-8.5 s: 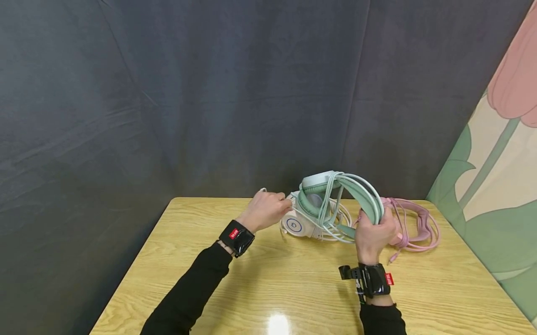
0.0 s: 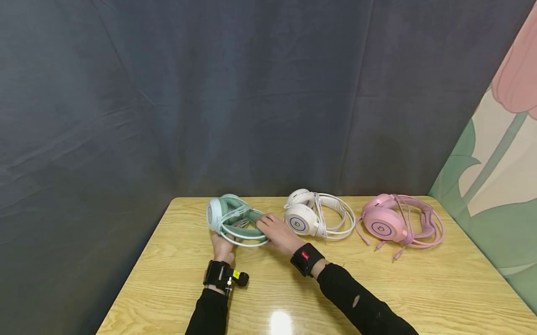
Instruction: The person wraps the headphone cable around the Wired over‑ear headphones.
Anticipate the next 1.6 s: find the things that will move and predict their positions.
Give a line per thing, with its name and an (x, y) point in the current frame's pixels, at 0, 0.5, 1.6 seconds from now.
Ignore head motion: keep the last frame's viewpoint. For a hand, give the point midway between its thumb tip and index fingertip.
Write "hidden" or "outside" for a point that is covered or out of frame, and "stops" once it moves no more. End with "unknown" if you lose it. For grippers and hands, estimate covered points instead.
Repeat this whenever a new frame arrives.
right hand: (265, 235) (271, 226) (272, 221)

